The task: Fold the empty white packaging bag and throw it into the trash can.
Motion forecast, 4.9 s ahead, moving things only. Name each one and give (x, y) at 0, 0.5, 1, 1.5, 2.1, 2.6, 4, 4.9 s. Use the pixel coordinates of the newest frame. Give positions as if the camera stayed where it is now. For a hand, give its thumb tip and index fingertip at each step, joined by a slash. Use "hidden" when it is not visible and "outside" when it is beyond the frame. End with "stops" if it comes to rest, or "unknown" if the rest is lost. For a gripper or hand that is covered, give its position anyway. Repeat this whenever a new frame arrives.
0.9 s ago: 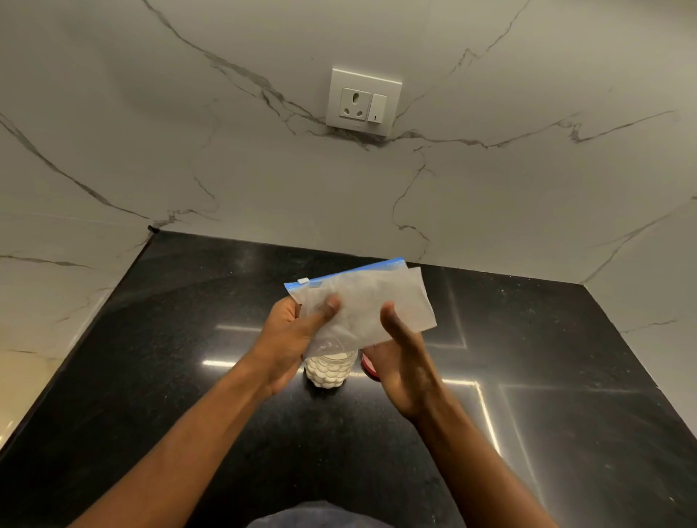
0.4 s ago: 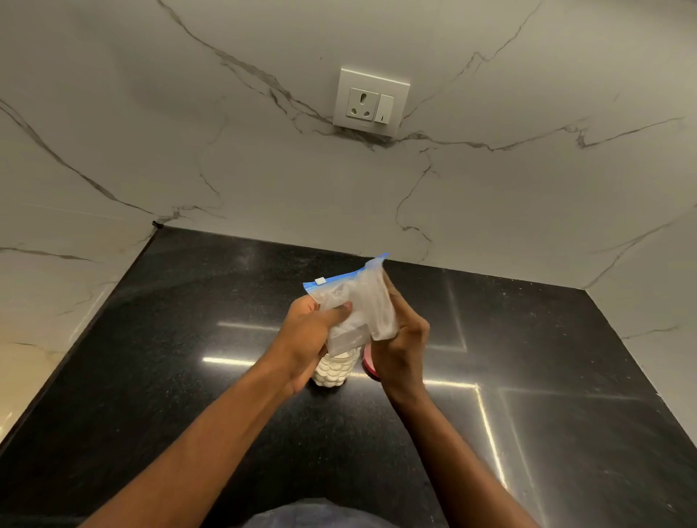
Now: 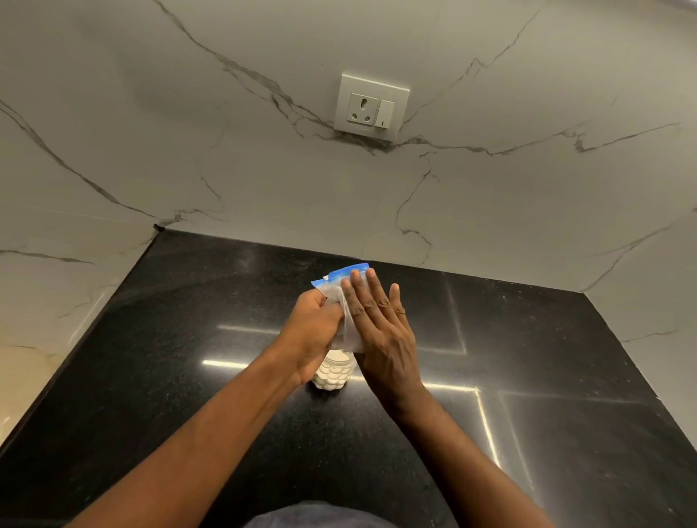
white zip bag with blue seal: (346, 305) (352, 305) (349, 315) (358, 324) (349, 328) (281, 362) outside outside
left hand: (347, 297)/(365, 294) (337, 296)/(349, 291) (356, 315)/(355, 294) (328, 315)/(353, 310) (340, 333)/(327, 301) (274, 339)/(265, 322) outside outside
right hand: (350, 321)/(355, 279) (361, 329)/(371, 275) (359, 320)/(364, 301) (385, 322)/(371, 324) (360, 333)/(358, 326) (296, 379)/(294, 383) outside outside

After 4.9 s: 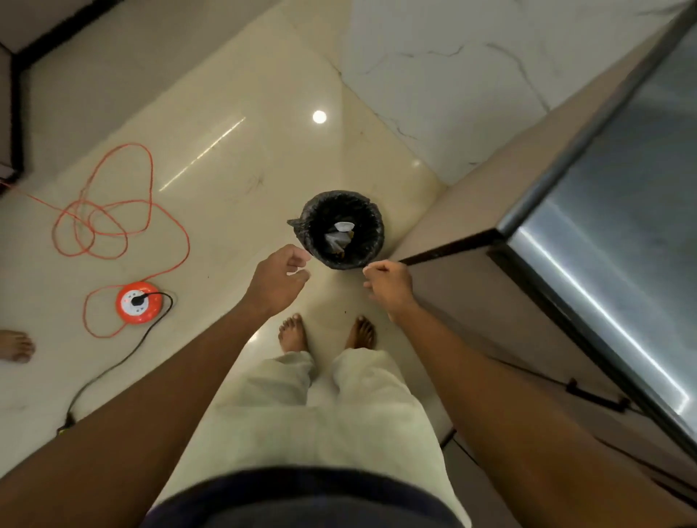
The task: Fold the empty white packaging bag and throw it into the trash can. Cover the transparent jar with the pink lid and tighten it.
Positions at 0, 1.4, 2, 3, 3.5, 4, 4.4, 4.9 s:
left hand: (303, 276)/(308, 264) outside outside outside outside outside outside outside
right hand: (368, 272)/(365, 273) outside outside outside outside outside outside outside

